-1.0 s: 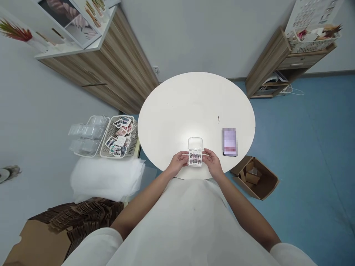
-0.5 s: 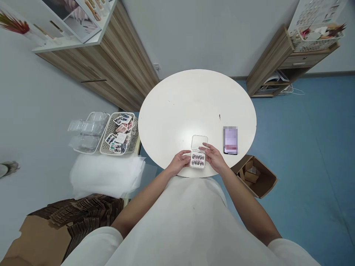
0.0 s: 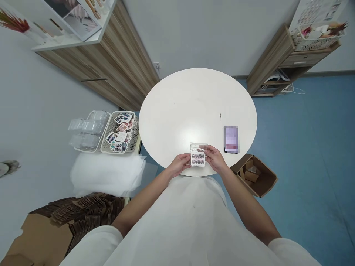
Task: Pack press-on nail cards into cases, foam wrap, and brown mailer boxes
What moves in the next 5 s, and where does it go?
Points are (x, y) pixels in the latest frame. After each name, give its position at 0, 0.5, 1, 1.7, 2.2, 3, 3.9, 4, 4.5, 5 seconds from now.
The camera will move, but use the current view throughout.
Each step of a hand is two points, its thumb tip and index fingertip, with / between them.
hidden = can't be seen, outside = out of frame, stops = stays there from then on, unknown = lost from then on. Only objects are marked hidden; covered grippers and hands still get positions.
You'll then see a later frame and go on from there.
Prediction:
clear plastic case of press-on nails: (198, 157) (198, 156) (196, 154) (195, 152) (193, 150) (187, 148) (149, 133) stops
left hand: (191, 157)/(194, 157) (191, 155)/(194, 154) (189, 151)/(193, 152) (192, 156)/(191, 154) (190, 157)/(187, 150) (186, 154)/(182, 148) (147, 139)/(145, 134) (148, 138)/(145, 133) (148, 140)/(143, 135) (154, 178)/(153, 174)
right hand: (205, 151)/(202, 147) (207, 153)/(203, 146) (202, 158)/(203, 150) (200, 156)/(202, 149) (196, 157)/(199, 148) (189, 156)/(194, 146) (146, 140)/(155, 131) (146, 139)/(155, 130) (149, 142)/(157, 132) (163, 162)/(163, 159)

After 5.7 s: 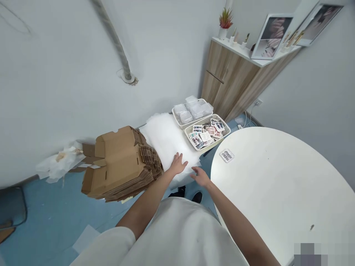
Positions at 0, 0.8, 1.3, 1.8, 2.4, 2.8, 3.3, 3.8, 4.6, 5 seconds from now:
white foam wrap sheet: (169, 142) (167, 140) (167, 143) (168, 143) (167, 142) (166, 143) (167, 143) (184, 149) (249, 193) (258, 190)
left hand: (187, 162)/(182, 155) (177, 157)/(176, 156) (171, 158)/(173, 159) (174, 159)/(173, 158) (182, 156)/(182, 155) (182, 156)/(182, 155) (179, 154)/(180, 154) (195, 163)/(191, 155) (239, 207)/(242, 196) (235, 196)/(240, 191)
right hand: (191, 175)/(191, 168) (177, 168)/(172, 158) (181, 159)/(186, 151) (189, 151)/(188, 151) (182, 153)/(184, 155) (180, 151)/(183, 155) (180, 151)/(185, 145) (213, 156)/(213, 152) (267, 236)/(268, 227) (262, 236)/(263, 225)

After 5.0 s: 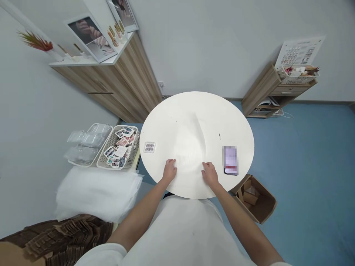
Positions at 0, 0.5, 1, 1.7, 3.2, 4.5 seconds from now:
clear plastic case of press-on nails: (149, 147) (149, 147) (149, 147) (149, 148) (190, 162) (190, 166)
left hand: (175, 168)/(176, 161) (176, 175)/(177, 165) (176, 175)/(177, 165) (144, 154)/(145, 148) (182, 174)/(182, 165) (174, 166)/(174, 168)
right hand: (204, 172)/(202, 164) (199, 173)/(198, 163) (199, 172)/(199, 162) (148, 155)/(152, 147) (197, 177)/(195, 166) (202, 168)/(203, 174)

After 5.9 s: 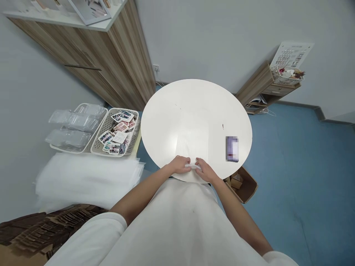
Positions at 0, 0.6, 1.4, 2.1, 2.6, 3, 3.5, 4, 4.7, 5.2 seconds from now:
clear plastic case of press-on nails: (192, 166) (192, 157) hidden hidden hidden hidden hidden hidden hidden hidden
left hand: (190, 169)/(190, 166) (181, 154)/(178, 157) (189, 166)/(194, 156) (187, 164)/(187, 161) (179, 154)/(176, 155) (184, 154)/(181, 145) (188, 167)/(191, 159) (186, 159)/(185, 156) (184, 155)/(184, 148) (190, 166)/(194, 156)
right hand: (197, 170)/(195, 165) (203, 154)/(200, 153) (197, 166)/(195, 159) (197, 162)/(197, 162) (203, 156)/(201, 153) (200, 159)/(201, 150) (196, 168)/(195, 161) (198, 159)/(198, 157) (203, 157)/(208, 151) (201, 154)/(203, 153)

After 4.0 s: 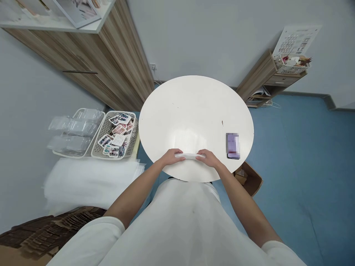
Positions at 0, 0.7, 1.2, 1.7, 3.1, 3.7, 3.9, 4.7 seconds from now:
left hand: (185, 158)/(183, 155) (183, 155)/(183, 148) (190, 165)/(193, 155) (192, 170)/(195, 158) (176, 158)/(173, 159) (187, 158)/(189, 161) (186, 160)/(187, 158) (188, 165)/(188, 154)
right hand: (197, 158)/(197, 156) (203, 155)/(208, 149) (201, 153)/(202, 152) (198, 156)/(197, 155) (190, 165)/(189, 152) (188, 161)/(188, 153) (188, 161)/(188, 153) (188, 167)/(184, 155)

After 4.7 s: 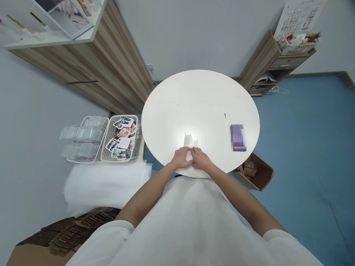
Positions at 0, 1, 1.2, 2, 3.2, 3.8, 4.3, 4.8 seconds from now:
white foam wrap sheet: (190, 150) (191, 149) (192, 149) (191, 149) (154, 132) stops
left hand: (194, 161)/(193, 150) (187, 154)/(185, 150) (187, 154)/(185, 146) (185, 155)/(183, 149) (152, 140)/(149, 136) (152, 140)/(147, 135) (163, 163)/(161, 159) (141, 201)/(137, 191)
right hand: (193, 163)/(189, 151) (195, 149)/(197, 141) (195, 158)/(194, 149) (203, 158)/(203, 148) (155, 140)/(161, 132) (155, 143)/(162, 131) (175, 157)/(176, 147) (162, 180)/(159, 172)

